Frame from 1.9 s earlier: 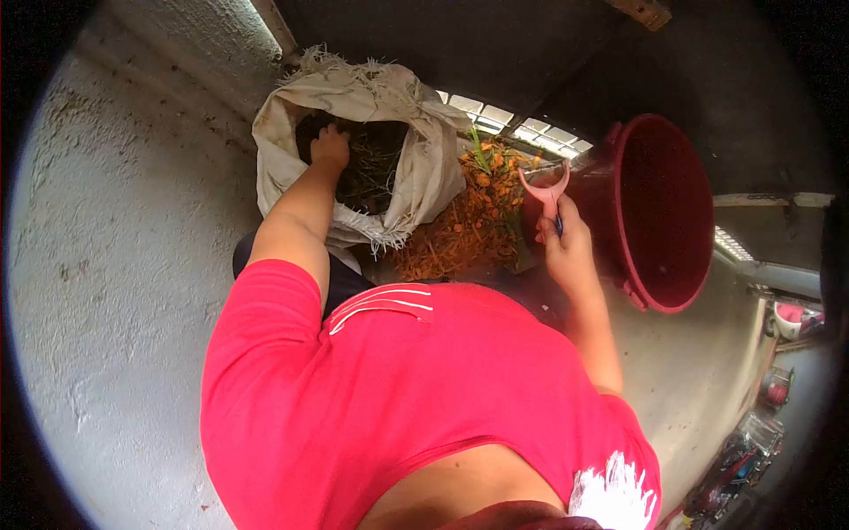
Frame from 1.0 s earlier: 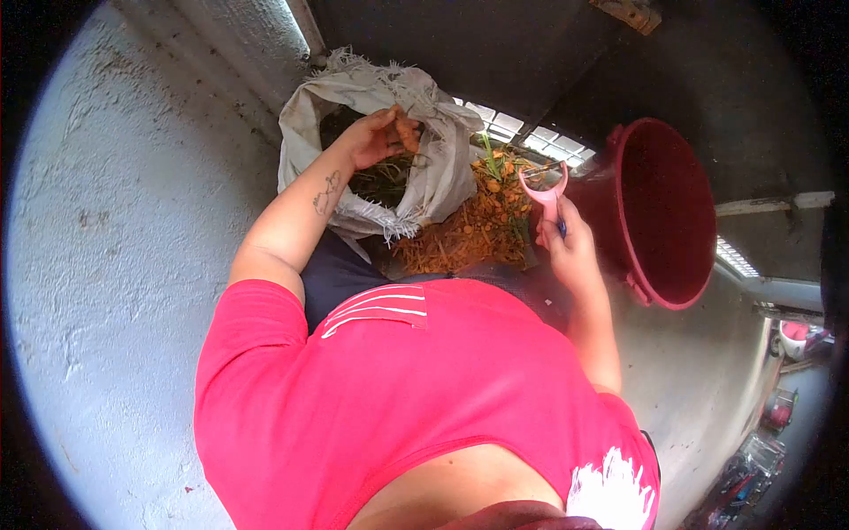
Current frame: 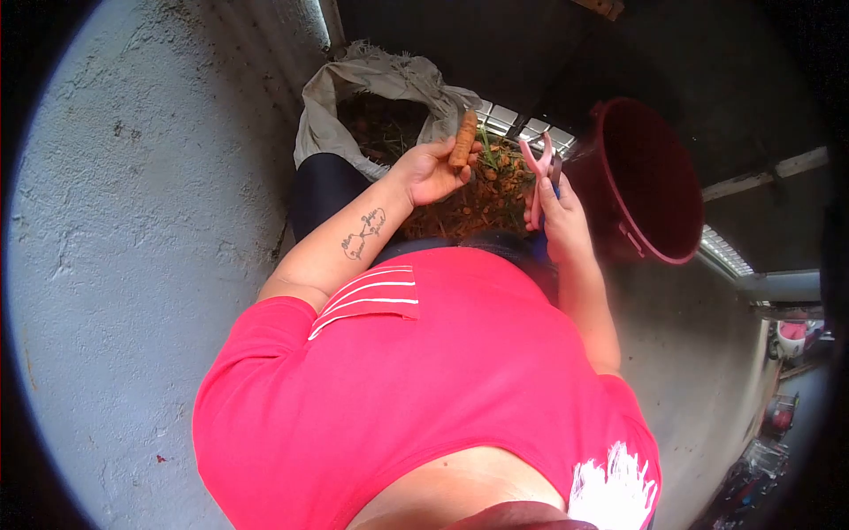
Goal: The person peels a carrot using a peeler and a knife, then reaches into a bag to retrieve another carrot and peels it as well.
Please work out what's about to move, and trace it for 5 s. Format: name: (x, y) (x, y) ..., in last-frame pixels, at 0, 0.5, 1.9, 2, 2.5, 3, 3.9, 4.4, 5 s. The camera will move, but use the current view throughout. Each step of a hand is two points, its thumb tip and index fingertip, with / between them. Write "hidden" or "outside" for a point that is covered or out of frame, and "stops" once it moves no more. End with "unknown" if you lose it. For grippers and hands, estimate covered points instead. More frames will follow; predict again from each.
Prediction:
pink Y-shaped peeler: (540, 171) (515, 185) (504, 187) (493, 192) (534, 164) (485, 192) (497, 189) (534, 168) (481, 195)
blue-handled knife: (556, 189) (541, 196) (529, 183) (517, 186) (551, 160) (504, 184) (519, 183) (550, 167) (503, 187)
short blunt carrot: (463, 140) (473, 157) (467, 167) (472, 171) (471, 182) (471, 171) (468, 177) stops
left hand: (451, 135)/(471, 137) (466, 141)/(487, 163) (458, 150)/(472, 175) (463, 156)/(481, 179) (465, 161)/(477, 194) (464, 162)/(476, 173) (463, 163)/(477, 177) (459, 161)/(468, 177) (460, 163)/(477, 184)
right hand: (539, 179)/(529, 174) (524, 195)/(521, 181) (517, 183)/(519, 180) (508, 187)/(509, 181) (547, 162)/(551, 160) (500, 190)/(499, 183) (511, 185)/(515, 181) (542, 169)/(545, 167) (495, 189)/(497, 183)

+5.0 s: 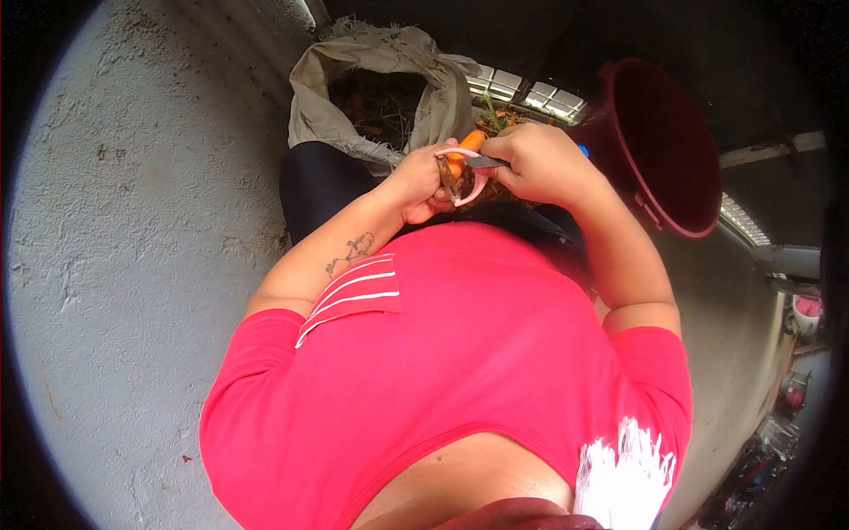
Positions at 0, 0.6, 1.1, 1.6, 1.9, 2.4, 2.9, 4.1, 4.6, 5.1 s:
pink Y-shaped peeler: (480, 174) (520, 134) (481, 181) (557, 133) (506, 163) (530, 143) (491, 179) (474, 181) (538, 130) (481, 168)
blue-handled knife: (504, 163) (541, 129) (505, 169) (577, 134) (529, 157) (545, 138) (515, 168) (498, 171) (556, 127) (502, 157)
short blunt carrot: (463, 152) (458, 153) (469, 160) (460, 147) (466, 158) (462, 167) (460, 160) (459, 162) (441, 146) (451, 163)
left hand: (455, 140)/(476, 161) (447, 134)/(468, 157) (461, 149)/(479, 159) (445, 127)/(472, 138) (461, 139)/(479, 158) (452, 157)/(468, 171) (456, 149)/(474, 157) (459, 151)/(477, 154) (432, 129)/(455, 144) (443, 142)/(466, 169)
right hand: (495, 166)/(498, 160) (526, 134)/(528, 133) (496, 174)/(494, 167) (569, 131)/(574, 132) (521, 160)/(520, 156) (543, 141)/(544, 138) (506, 171)/(504, 166) (492, 173)/(491, 165) (545, 129)/(553, 128) (496, 160)/(501, 152)

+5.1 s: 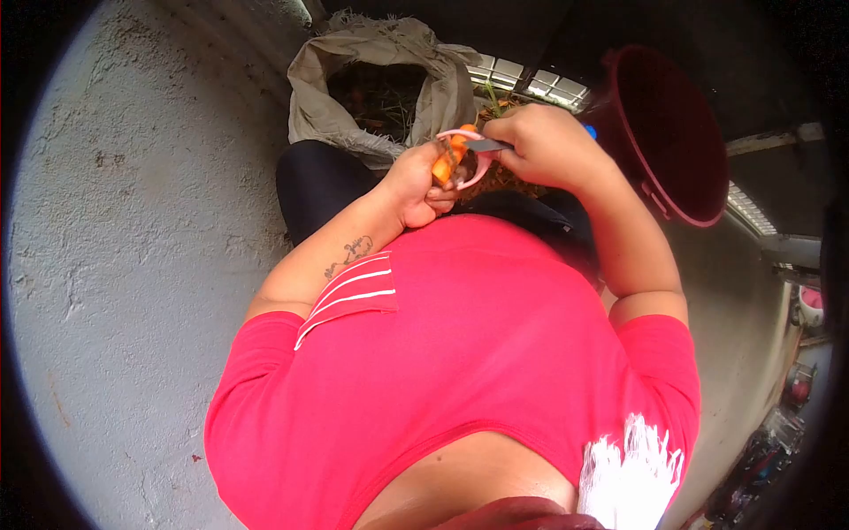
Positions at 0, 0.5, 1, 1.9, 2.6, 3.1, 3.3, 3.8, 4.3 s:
pink Y-shaped peeler: (483, 158) (522, 122) (485, 158) (486, 160) (522, 107) (515, 128) (522, 125) (537, 120) (507, 161)
blue-handled knife: (504, 146) (542, 114) (506, 147) (508, 150) hidden hidden hidden hidden hidden
short blunt carrot: (452, 154) (447, 143) (456, 148) (454, 152) (448, 140) (449, 141) (452, 136) (444, 129) (440, 137)
left hand: (444, 132)/(468, 159) (440, 127)/(466, 143) (442, 136)/(462, 146) (444, 140)/(463, 166) (443, 133)/(460, 138) (435, 127)/(457, 144) (437, 128)/(462, 142) (452, 137)/(461, 140) (429, 127)/(449, 139)
right hand: (498, 150)/(503, 141) (531, 123)/(531, 117) (499, 152)/(496, 144) (499, 156)/(503, 148) (528, 111)/(529, 115) (525, 135)/(526, 132) (532, 130)/(532, 127) (548, 130)/(550, 122) (524, 167)/(512, 155)

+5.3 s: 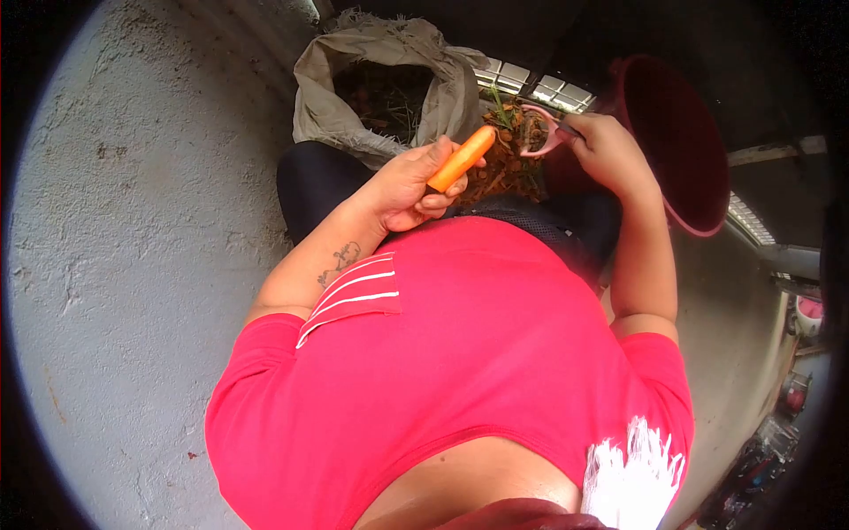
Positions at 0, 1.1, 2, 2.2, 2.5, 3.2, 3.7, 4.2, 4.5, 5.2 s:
pink Y-shaped peeler: (553, 134) (493, 150) (463, 116) (467, 115) (473, 108) (501, 182) (490, 176) (488, 167) (497, 96) (495, 137)
blue-handled knife: (573, 132) (511, 155) (515, 158) (528, 190) (534, 186) (547, 163) (510, 152) (536, 178) (517, 159) (548, 136)
short blunt carrot: (462, 159) (471, 153) (483, 145) (483, 142) (483, 139) (491, 159) (475, 147) (474, 146) (461, 117) (487, 124)
left hand: (450, 142)/(476, 161) (468, 151)/(487, 158) (474, 160)/(471, 135) (470, 159)/(469, 134) (470, 149)/(471, 132) (498, 172)/(483, 164) (486, 157)/(471, 156) (483, 158)/(468, 152) (449, 113)/(485, 119) (481, 141)/(476, 121)
right hand: (569, 141)/(566, 134) (516, 164)/(510, 155) (509, 159)/(491, 135) (517, 156)/(493, 135) (534, 137)/(510, 129) (520, 155)/(508, 126) (511, 163)/(505, 111) (526, 142)/(510, 124) (476, 159)/(481, 138) (539, 139)/(544, 104)

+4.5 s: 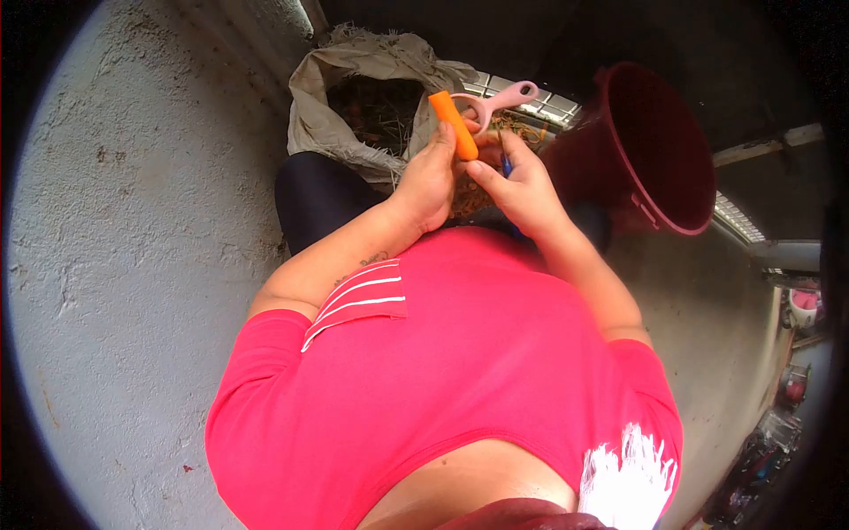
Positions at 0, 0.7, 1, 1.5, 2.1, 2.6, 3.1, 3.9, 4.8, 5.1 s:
pink Y-shaped peeler: (487, 106) (486, 144) (472, 114) (472, 128) (487, 148) (482, 151) (539, 123) (543, 113) (534, 123) (528, 133)
blue-handled knife: (507, 164) (536, 142) (525, 150) (534, 187) (525, 185) (646, 172) (559, 141) (565, 128) (558, 141) (555, 149)
short blunt carrot: (454, 126) (478, 132) (481, 140) (479, 158) (476, 141) (650, 104) hidden hidden hidden hidden
left hand: (443, 123)/(476, 128) (473, 148)/(467, 130) (464, 152)/(466, 123) (445, 161)/(462, 134) (473, 162)/(468, 134) (484, 163)/(479, 142) (446, 119)/(466, 114) (376, 141)/(372, 140) (369, 73)/(376, 66) (378, 142)/(378, 141)
right hand: (468, 165)/(473, 145) (527, 144)/(531, 112) (529, 152)/(507, 119) (531, 164)/(496, 134) (523, 143)/(497, 142) (663, 128)/(680, 127) (544, 138)/(547, 113) (552, 126)/(555, 103) (543, 137)/(543, 109) (540, 146)/(539, 115)

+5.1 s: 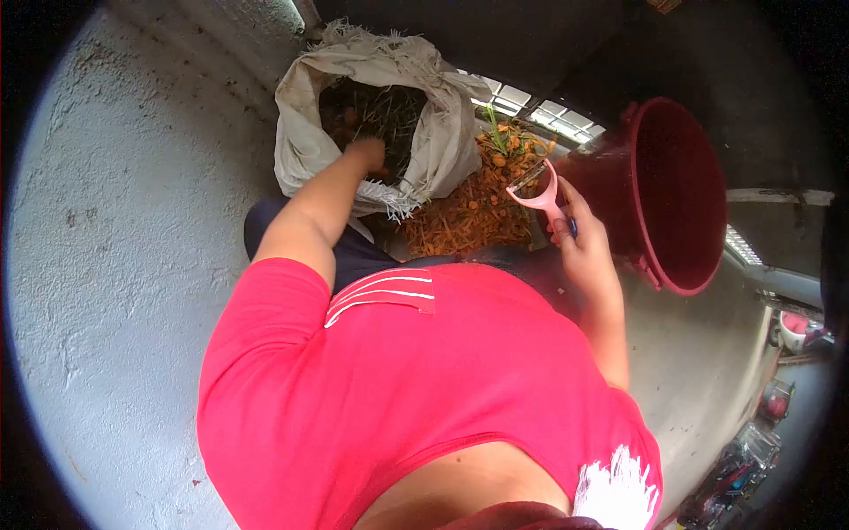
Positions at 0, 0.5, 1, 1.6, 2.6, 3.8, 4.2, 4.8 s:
pink Y-shaped peeler: (545, 201) (556, 193) (555, 206) (551, 193) (559, 205) (523, 303) (572, 227) (507, 275)
blue-handled knife: (572, 227) (583, 221) (580, 232) (576, 215) (584, 233) (556, 299) (595, 223) (537, 266)
long tapered carrot: hidden hidden hidden hidden (380, 91) (495, 287) (470, 268) (488, 240)
left hand: (374, 160)/(373, 157) (386, 131)/(393, 136) (368, 122)/(376, 128) (426, 151)/(433, 158) (381, 93)/(391, 89) (498, 268)/(512, 283) (459, 246)/(470, 268) (465, 227)/(482, 252)
right hand: (556, 220)/(561, 180) (565, 212)/(571, 174) (564, 223)/(568, 185) (561, 210)/(564, 177) (568, 224)/(569, 203) (538, 304)/(541, 287) (577, 228)/(586, 220) (525, 275)/(533, 260)

